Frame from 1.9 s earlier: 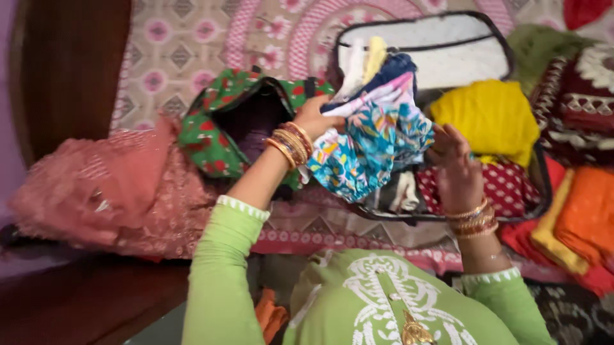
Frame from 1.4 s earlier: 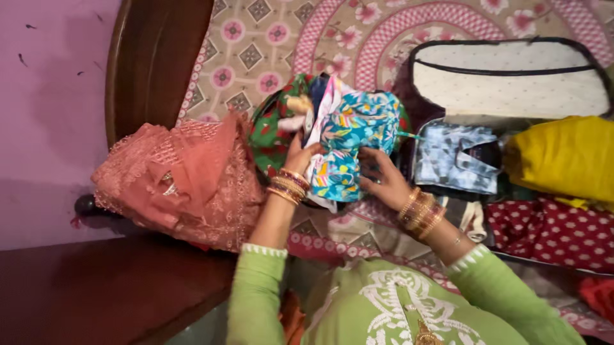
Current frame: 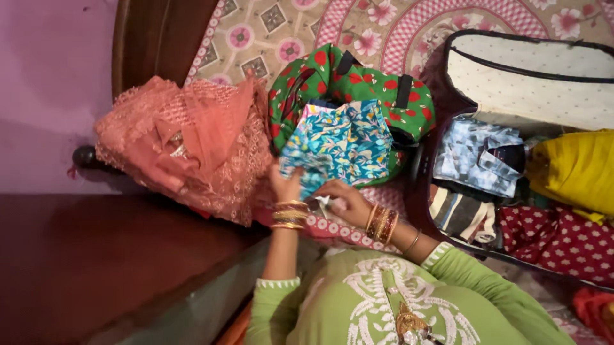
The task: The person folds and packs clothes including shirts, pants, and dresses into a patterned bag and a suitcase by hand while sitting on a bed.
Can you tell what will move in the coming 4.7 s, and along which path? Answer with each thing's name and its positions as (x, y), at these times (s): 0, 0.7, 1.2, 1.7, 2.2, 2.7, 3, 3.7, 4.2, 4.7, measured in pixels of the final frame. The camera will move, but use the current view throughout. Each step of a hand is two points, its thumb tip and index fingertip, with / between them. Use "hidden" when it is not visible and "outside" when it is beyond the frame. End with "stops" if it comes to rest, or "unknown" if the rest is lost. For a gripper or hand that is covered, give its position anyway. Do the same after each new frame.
teal floral pants: (331, 158) (315, 154) (329, 162) (361, 156) (413, 157) (479, 239) (480, 263) (491, 240) (529, 149) (481, 178)
left hand: (301, 167)/(287, 159) (272, 159)/(262, 166) (267, 170)/(267, 169) (266, 143)/(267, 134) (419, 150)/(391, 100) (412, 189)/(433, 172) (417, 231)/(436, 224) (330, 211)/(345, 188) (301, 210)/(321, 192) (320, 194)/(336, 180)
right hand: (332, 213)/(318, 196) (347, 153)/(350, 131) (379, 157)/(379, 149) (469, 138)/(465, 131) (425, 134)/(424, 105) (530, 277)/(485, 222) (507, 229)/(495, 177) (525, 238)/(499, 225) (568, 145)/(557, 137) (486, 199)/(470, 184)

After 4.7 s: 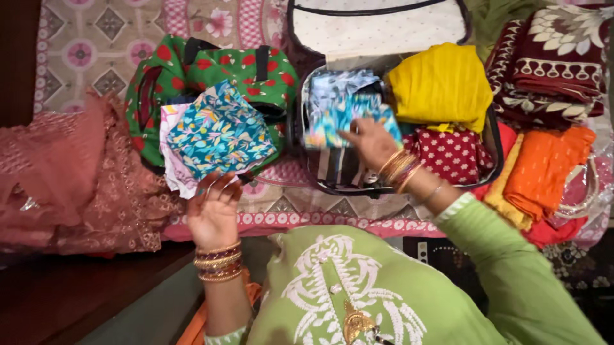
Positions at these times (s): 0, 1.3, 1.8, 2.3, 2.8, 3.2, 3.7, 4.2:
teal floral pants: (350, 125) (450, 147) stops
folded striped garment: (343, 168) (343, 168) (332, 175) (355, 119) (347, 95) (345, 88) stops
left hand: (196, 194)/(211, 174) (252, 181)/(264, 171) (267, 186)/(280, 181) (324, 127)/(322, 101) (314, 120)/(314, 110) (274, 160)/(275, 153) (273, 176)/(274, 168) (335, 177)/(337, 170)
right hand: (359, 142)/(341, 133) (376, 174)/(374, 161) (357, 173)/(369, 152) (387, 110)/(396, 80) (341, 126)/(338, 95) (349, 175)/(348, 173) stops

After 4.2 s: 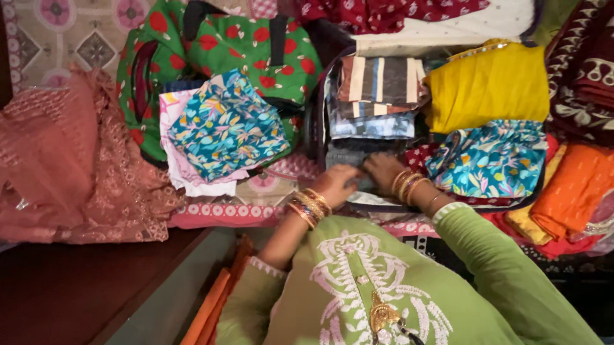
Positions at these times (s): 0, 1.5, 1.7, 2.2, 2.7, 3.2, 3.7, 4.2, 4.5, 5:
teal floral pants: (489, 159) (374, 158) (370, 160) (368, 161) (357, 172) (356, 173) (356, 173) (356, 173) (356, 173) hidden
teal floral top: (226, 126) (226, 126) (226, 126) (226, 126) (221, 129) (243, 124) (236, 126) (245, 123) (313, 146) (372, 173)
left hand: (358, 183)/(361, 174) (339, 154)/(350, 124) (340, 152)/(348, 124) (347, 155)/(344, 149) (289, 145)/(283, 127) (215, 137)/(206, 123) (237, 153)/(204, 147) (257, 127)/(238, 118) (322, 117)/(301, 73) (365, 194)/(374, 183)
right hand: (372, 174)/(366, 166) (367, 190)/(370, 160) (384, 178)/(368, 161) (366, 171)/(365, 161) (354, 188)/(349, 148) (360, 170)/(359, 140) (357, 165)/(358, 145) (367, 176)/(364, 161) (407, 161)/(370, 145) (403, 170)/(410, 144)

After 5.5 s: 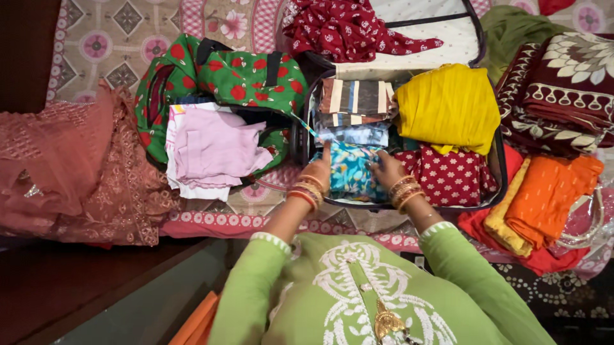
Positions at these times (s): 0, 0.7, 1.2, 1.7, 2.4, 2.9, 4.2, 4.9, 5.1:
teal floral top: (353, 170) (340, 169) (330, 173) stops
lilac sleeveless top: (219, 147) (219, 147) (228, 143) (221, 150) (246, 174) (266, 178) (257, 165) (373, 135) (367, 178)
lilac shorts: hidden hidden hidden (182, 146) (182, 146) (182, 146) (248, 147) (386, 147) (393, 189)
left hand: (330, 176)/(329, 146) (263, 174)/(251, 160) (217, 159)/(196, 145) (243, 173)/(236, 161) (257, 170)/(256, 156) (275, 190)/(280, 170) (276, 203)/(270, 171) (327, 173)/(353, 149) (333, 222)/(355, 194)
right hand: (370, 166)/(374, 154) (354, 186)/(346, 176) (358, 175)/(354, 157) (282, 195)/(279, 174) (280, 202)/(262, 196) (284, 192)/(282, 166) (279, 180)/(269, 153) (378, 191)/(368, 179) (372, 229)/(362, 210)

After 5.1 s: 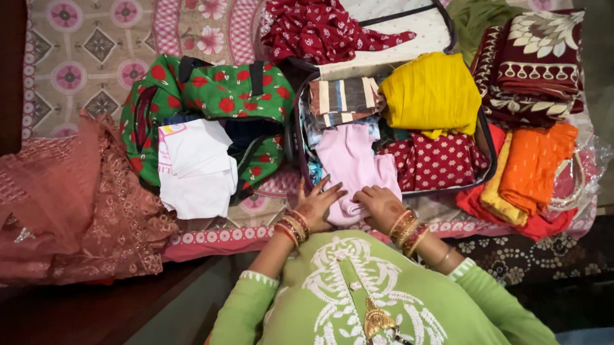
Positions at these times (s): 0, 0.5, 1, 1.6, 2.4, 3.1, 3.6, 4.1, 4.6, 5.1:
lilac sleeveless top: (355, 171) (347, 162) (354, 158) (368, 166) (354, 156) stops
white T-shirt with pink and yellow print: (197, 168) (197, 168) (197, 168) (204, 165) (243, 174) (314, 140) (316, 150) (346, 153) (348, 175) (350, 173)
left hand: (329, 219)/(347, 188) (336, 173)/(318, 145) (320, 178)/(321, 159) (188, 151)/(163, 140) (232, 149)/(216, 135) (286, 182)/(279, 123) (315, 174)/(287, 119) (311, 164)/(298, 111) (320, 177)/(310, 159) (324, 175)/(329, 165)
right hand: (368, 219)/(355, 202) (348, 170)/(339, 152) (342, 173)/(332, 155) (348, 178)/(349, 165) (278, 149)/(270, 133) (362, 139)/(359, 129) (326, 205)/(319, 190) (381, 152)/(369, 134) (369, 177)/(378, 164) (371, 177)/(367, 153)

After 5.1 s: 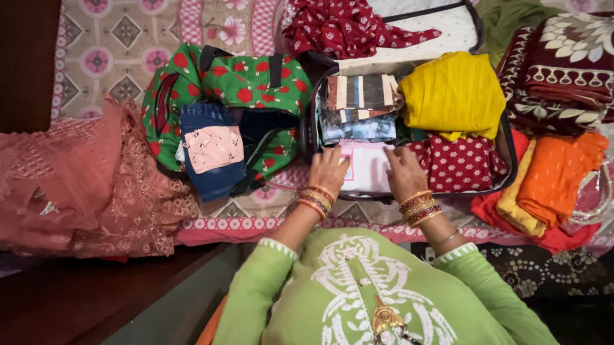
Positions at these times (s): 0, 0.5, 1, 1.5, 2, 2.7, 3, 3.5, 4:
white T-shirt with pink and yellow print: (366, 168) (368, 169) (375, 162) (388, 169) stops
blue denim and pink outfit: (213, 150) (213, 150) (213, 150) (218, 141) (235, 134) (306, 122) (319, 167) (324, 149) (472, 126)
left hand: (341, 167)/(346, 157) (350, 169)/(359, 154) (352, 170)/(358, 158) (222, 148)/(200, 139) (244, 146)/(233, 140) (305, 164)/(300, 142) (313, 168)/(306, 150) (327, 188)/(316, 173) (348, 178)/(347, 170)
right hand: (388, 172)/(386, 148) (377, 191)/(376, 145) (383, 181)/(384, 139) (366, 178)/(368, 158) (293, 176)/(288, 162) (318, 162)/(331, 124) (344, 168)/(351, 147) (340, 192)/(345, 152) (465, 145)/(456, 142)

